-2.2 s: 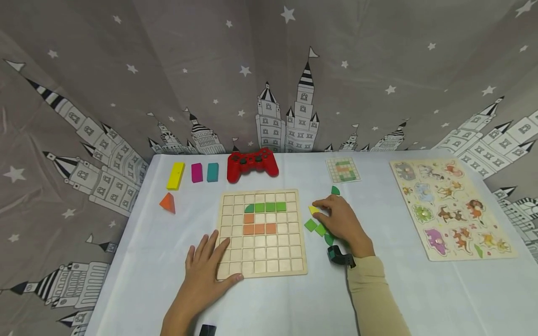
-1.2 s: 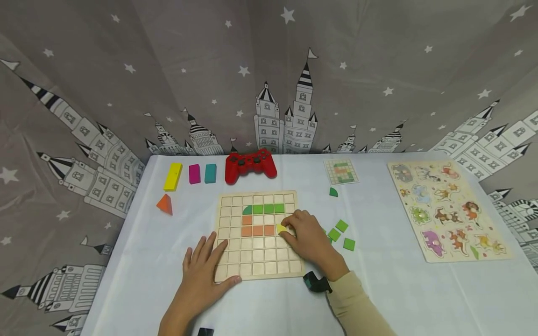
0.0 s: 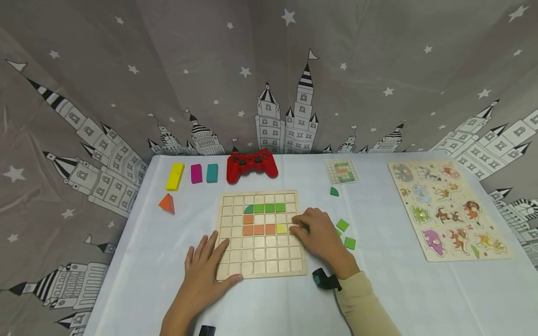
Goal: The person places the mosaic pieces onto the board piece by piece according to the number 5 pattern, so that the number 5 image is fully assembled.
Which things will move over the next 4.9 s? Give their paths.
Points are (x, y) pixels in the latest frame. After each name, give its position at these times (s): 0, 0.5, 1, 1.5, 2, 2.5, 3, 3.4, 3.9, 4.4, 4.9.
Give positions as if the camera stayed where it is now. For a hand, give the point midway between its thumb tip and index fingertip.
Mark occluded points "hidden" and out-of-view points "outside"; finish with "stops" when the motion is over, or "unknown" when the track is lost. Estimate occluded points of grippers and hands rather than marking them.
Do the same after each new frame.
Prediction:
light green square tile: (343, 225) (342, 225) (344, 220) (342, 218) (296, 234) (283, 241) stops
light green square tile: (350, 244) (350, 244) (350, 244) (350, 244) (350, 244) (350, 244) (350, 244) (350, 244) (351, 244) (348, 244) (334, 243)
right hand: (282, 224) (334, 224) (338, 220) (334, 219) (289, 235) (274, 240) (274, 241) (277, 239) (339, 243) (339, 247) (325, 245)

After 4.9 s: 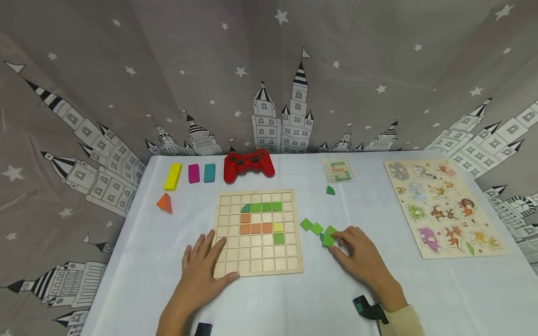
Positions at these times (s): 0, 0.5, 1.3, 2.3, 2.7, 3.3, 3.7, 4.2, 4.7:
light green square tile: (329, 241) (287, 250) (279, 250) stops
dark green quarter-circle tile: (322, 237) (322, 237) (322, 237) (322, 241) (322, 241) (306, 248) (283, 264) stops
right hand: (320, 243) (278, 250) (271, 249) (314, 240) (313, 241) (296, 250) (271, 264) (269, 263) (276, 260)

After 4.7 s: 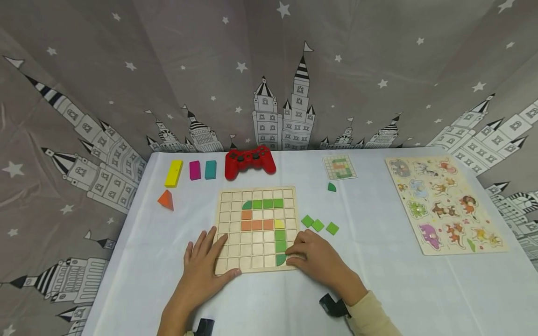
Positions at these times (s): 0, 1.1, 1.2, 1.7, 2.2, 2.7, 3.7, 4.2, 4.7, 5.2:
light green square tile: (333, 229) (329, 228) (324, 229) (276, 256) (271, 261) stops
light green square tile: (318, 225) (318, 225) (318, 225) (318, 225) (318, 225) (318, 225) (317, 225) (319, 224) (298, 233) (258, 262)
right hand: (277, 257) (321, 231) (317, 232) (269, 256) (263, 261) (262, 261) (297, 231) (311, 226) (289, 234) (249, 263)

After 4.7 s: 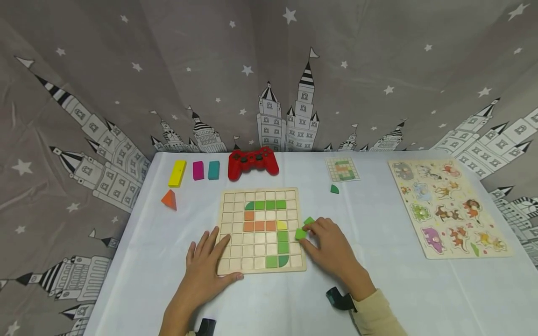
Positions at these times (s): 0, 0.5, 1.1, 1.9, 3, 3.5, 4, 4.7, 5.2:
light green square tile: (301, 234) (261, 264) stops
dark green quarter-circle tile: (335, 189) (335, 189) (335, 189) (335, 189) (332, 192) (333, 195) (333, 195) (302, 210) (249, 261)
right hand: (291, 236) (252, 264) (252, 262) (251, 262) (322, 191) (324, 193) (323, 195) (292, 211) (239, 260)

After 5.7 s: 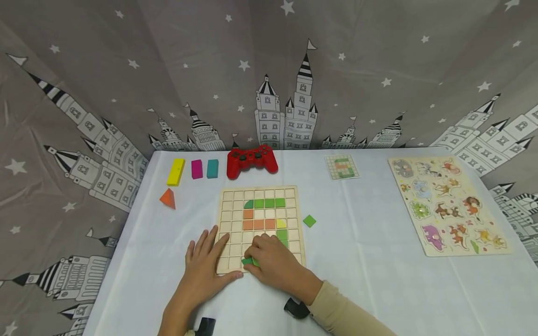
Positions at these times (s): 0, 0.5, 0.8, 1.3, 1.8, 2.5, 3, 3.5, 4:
light green square tile: (309, 221) (309, 221) (309, 221) (309, 221) (311, 219) (313, 217) (287, 223) (252, 248) (247, 248)
right hand: (235, 262) (236, 263) (235, 263) (237, 261) (270, 230) (304, 219) (279, 225) (243, 249) (239, 250)

